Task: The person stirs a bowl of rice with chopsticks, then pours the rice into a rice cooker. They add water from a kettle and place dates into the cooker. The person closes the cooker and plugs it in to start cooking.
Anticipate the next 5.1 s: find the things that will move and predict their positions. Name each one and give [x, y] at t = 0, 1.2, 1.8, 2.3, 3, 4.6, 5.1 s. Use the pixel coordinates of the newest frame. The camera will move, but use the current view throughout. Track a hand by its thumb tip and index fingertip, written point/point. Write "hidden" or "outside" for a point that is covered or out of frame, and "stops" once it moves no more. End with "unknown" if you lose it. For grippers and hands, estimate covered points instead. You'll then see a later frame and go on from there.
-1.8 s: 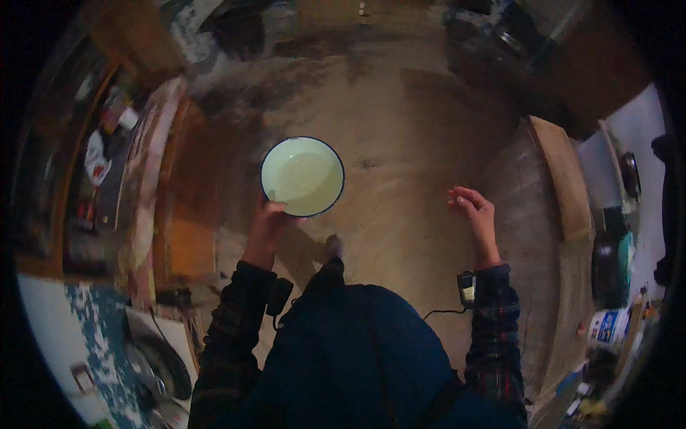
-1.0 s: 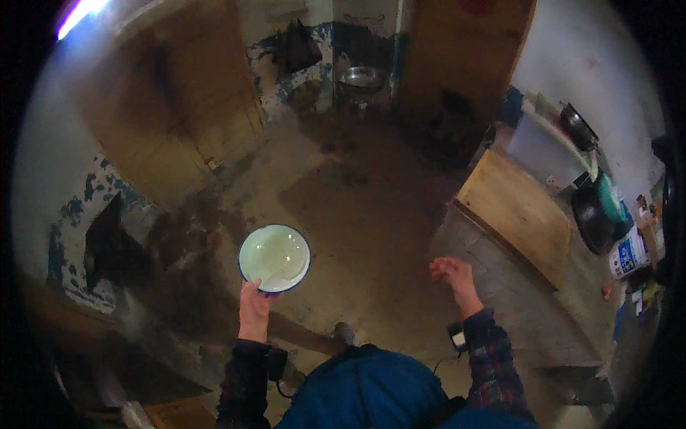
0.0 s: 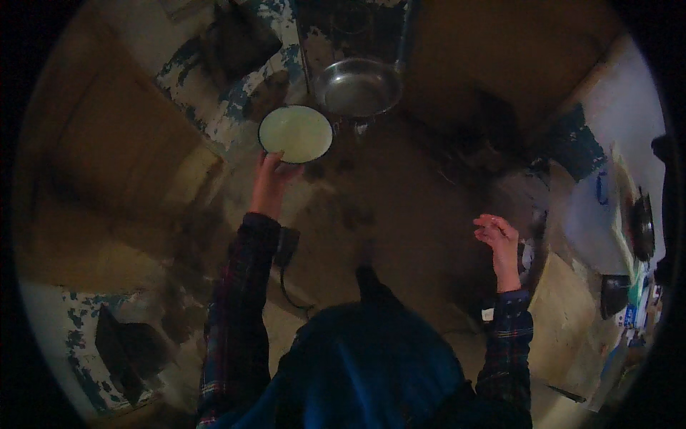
pale green enamel bowl: [295, 134] [330, 69] [328, 66] [336, 57] [352, 98] [397, 155] [494, 286]
left hand: [278, 156]/[277, 144] [320, 74]/[311, 69] [321, 76]/[310, 62] [328, 75]/[329, 51] [347, 100]/[337, 94] [384, 150]/[378, 134] [491, 278]/[505, 269]
right hand: [490, 222]/[484, 217] [462, 131]/[461, 131] [437, 98]/[436, 97] [438, 96]/[437, 96] [468, 163]/[467, 165] [406, 382]/[415, 381] outside

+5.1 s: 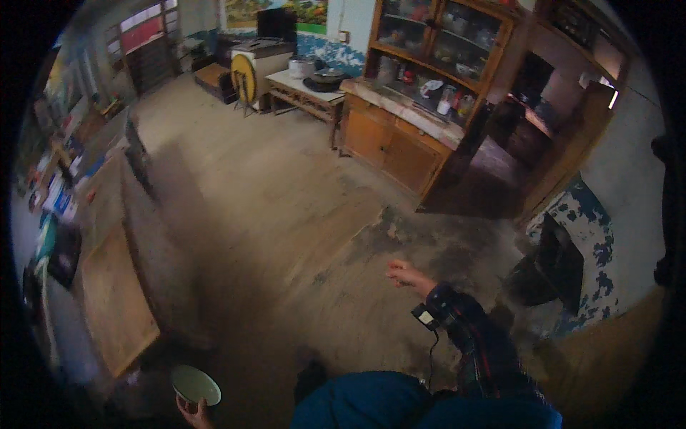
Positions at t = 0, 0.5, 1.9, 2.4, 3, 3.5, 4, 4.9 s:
pale green enamel bowl: [196, 386] [201, 254] [224, 241] [206, 251] [201, 251] [234, 200] [294, 123] [351, 87]
left hand: [198, 400]/[180, 392] [208, 269]/[187, 262] [210, 263]/[204, 254] [197, 269]/[192, 276] [190, 270]/[194, 270] [224, 216]/[220, 218] [277, 127]/[281, 132] [314, 82]/[318, 89]
right hand: [390, 271]/[388, 263] [455, 249]/[451, 249] [436, 175]/[436, 171] [420, 147]/[411, 148] [398, 155]/[389, 158] [391, 174]/[389, 178] [331, 125]/[329, 135] [360, 94]/[358, 99]

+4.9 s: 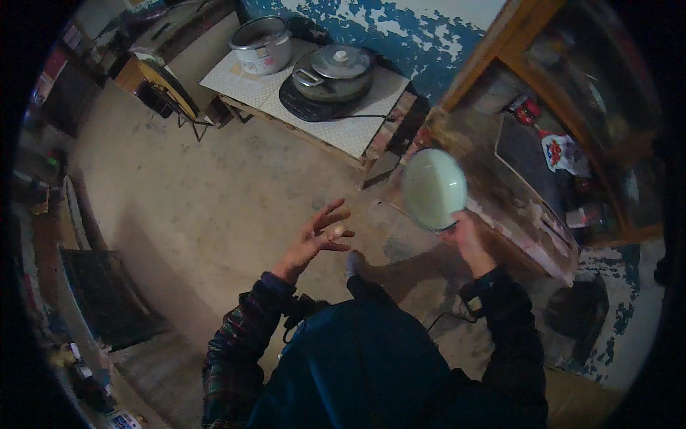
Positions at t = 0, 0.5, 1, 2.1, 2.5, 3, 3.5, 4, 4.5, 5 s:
pale green enamel bowl: [434, 189] [487, 158] [481, 144] stops
black induction cooker power cord: [367, 116] [367, 116] [367, 116] [247, 108] [281, 125] [336, 160] [362, 142] [347, 89] stops
black rice cooker cord with plug: hidden hidden hidden [281, 86] [281, 86] [281, 86] [281, 91] [259, 49] outside outside
left hand: [339, 230]/[342, 208] [321, 160]/[323, 148] [349, 145]/[355, 126] [249, 131]/[252, 129] [293, 147]/[296, 145] [276, 109]/[279, 103] [283, 104]/[285, 97] [262, 66]/[264, 60] outside outside
right hand: [456, 213]/[446, 215] [494, 187]/[487, 184] [447, 201]/[441, 201] [344, 161]/[339, 163] [299, 155]/[304, 155] [356, 173]/[358, 172] [377, 145]/[379, 143] [299, 61]/[299, 51] outside outside

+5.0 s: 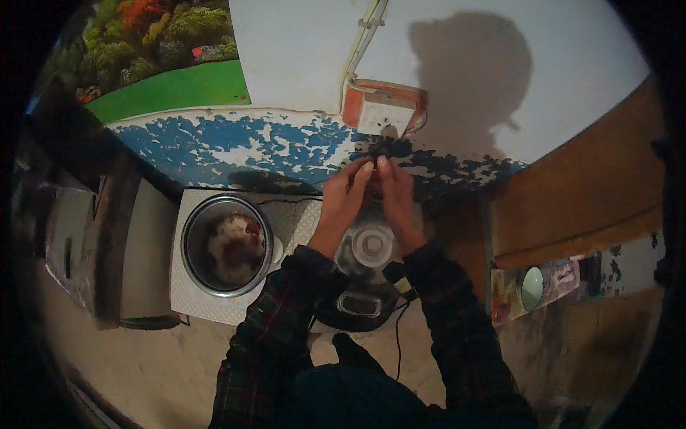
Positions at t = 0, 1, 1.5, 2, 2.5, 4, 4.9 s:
white rice cooker: [228, 245] [228, 245] [228, 245] [228, 245] [236, 241] [209, 279] [209, 279]
black rice cooker cord with plug: [377, 152] [383, 130] [383, 128] [362, 140] stops
left hand: [367, 167]/[370, 162] [372, 144]/[371, 150] [373, 149]/[366, 156] [151, 257]/[160, 253] [177, 225]/[196, 224] [234, 297]/[236, 293] [229, 304]/[232, 299]
right hand: [382, 159]/[369, 168] [382, 142]/[370, 147] [386, 134]/[374, 142] [302, 224]/[303, 227] [281, 220]/[285, 226] [320, 282]/[318, 279] [322, 300]/[316, 298]

